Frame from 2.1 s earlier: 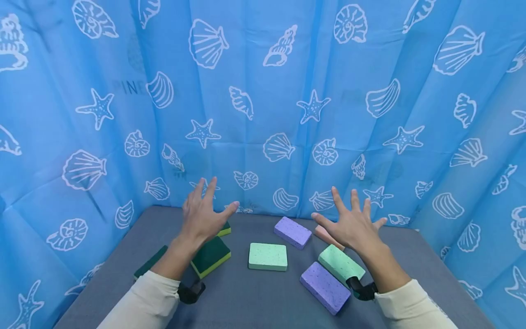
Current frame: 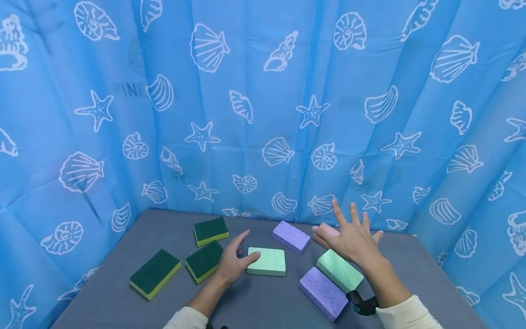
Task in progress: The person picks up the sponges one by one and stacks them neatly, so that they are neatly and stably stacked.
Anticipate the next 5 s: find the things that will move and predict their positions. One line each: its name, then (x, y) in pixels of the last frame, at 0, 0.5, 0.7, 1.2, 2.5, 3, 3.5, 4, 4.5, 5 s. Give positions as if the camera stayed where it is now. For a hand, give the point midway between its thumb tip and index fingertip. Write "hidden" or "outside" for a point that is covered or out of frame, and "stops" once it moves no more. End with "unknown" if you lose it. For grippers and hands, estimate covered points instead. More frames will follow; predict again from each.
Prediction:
purple sponge: (323, 293) (323, 293) (323, 293) (323, 293) (323, 293) (323, 293) (323, 293) (323, 290) (326, 281) (333, 268)
left hand: (259, 241) (257, 246) (256, 248) (259, 253) stops
right hand: (331, 213) (330, 217) (330, 218) (335, 219) (360, 247) (346, 275) (337, 291) (336, 298) (341, 290) (351, 274)

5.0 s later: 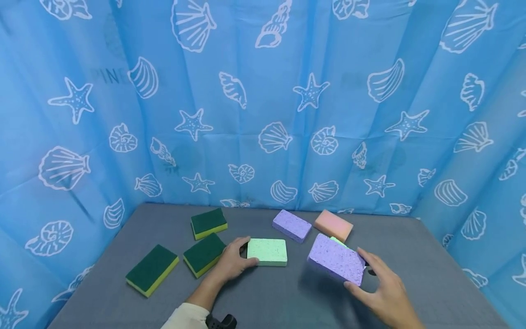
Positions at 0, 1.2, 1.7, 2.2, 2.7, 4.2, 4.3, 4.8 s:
purple sponge: (336, 260) (308, 227) (291, 223) (281, 228) (273, 236) (268, 246) stops
right hand: (355, 266) (327, 229) (309, 224) (298, 228) (291, 235) (285, 243) stops

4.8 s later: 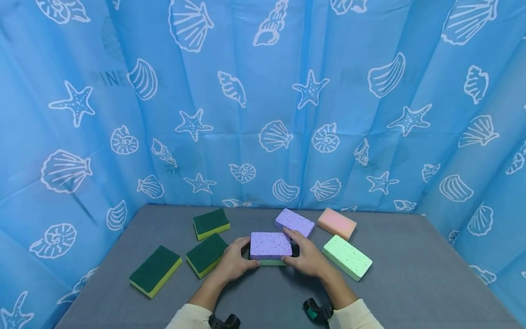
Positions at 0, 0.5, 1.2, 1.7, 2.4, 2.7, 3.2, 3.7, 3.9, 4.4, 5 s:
left hand: (261, 251) (261, 250) (263, 239) stops
right hand: (287, 242) (288, 243) (288, 242) (288, 242) (295, 234) (302, 223) (317, 214) (343, 217) (351, 220) (359, 231) (363, 246)

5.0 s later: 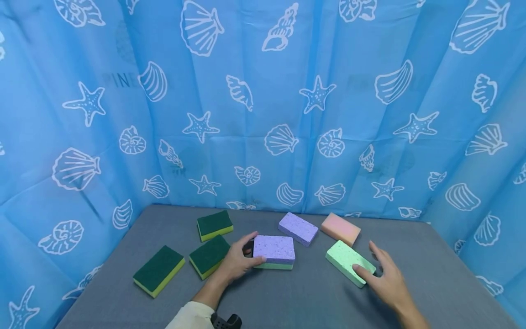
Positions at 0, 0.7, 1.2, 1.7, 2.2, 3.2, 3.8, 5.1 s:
light green sponge: (350, 262) (350, 262) (347, 261) (348, 262) (349, 258) (340, 247) (327, 238) (293, 221)
right hand: (367, 252) (365, 263) (363, 268) (363, 268) (365, 264) (356, 252) (343, 244) (309, 227)

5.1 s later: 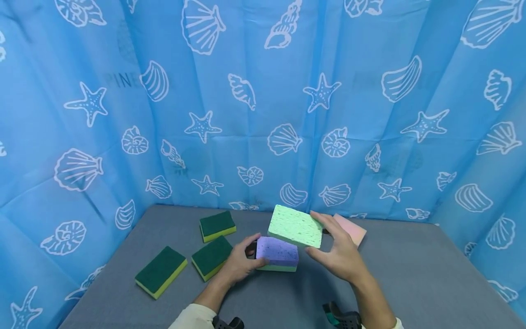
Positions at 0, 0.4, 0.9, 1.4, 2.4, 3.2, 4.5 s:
light green sponge: (295, 227) (290, 226) (288, 230) (284, 233) (279, 242) stops
right hand: (312, 229) (306, 228) (305, 232) (301, 234) (295, 242) stops

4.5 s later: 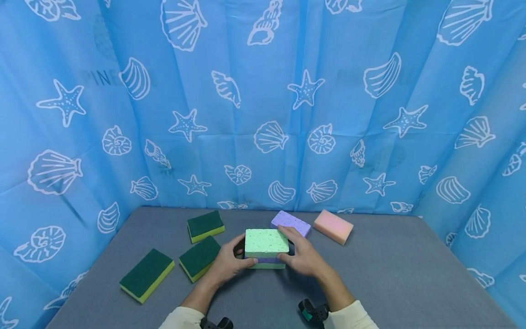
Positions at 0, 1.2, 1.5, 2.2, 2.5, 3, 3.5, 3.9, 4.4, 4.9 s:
left hand: (258, 245) (255, 237) (259, 234) stops
right hand: (283, 240) (283, 239) (283, 240) (285, 234) (302, 221) (312, 220) (309, 229) stops

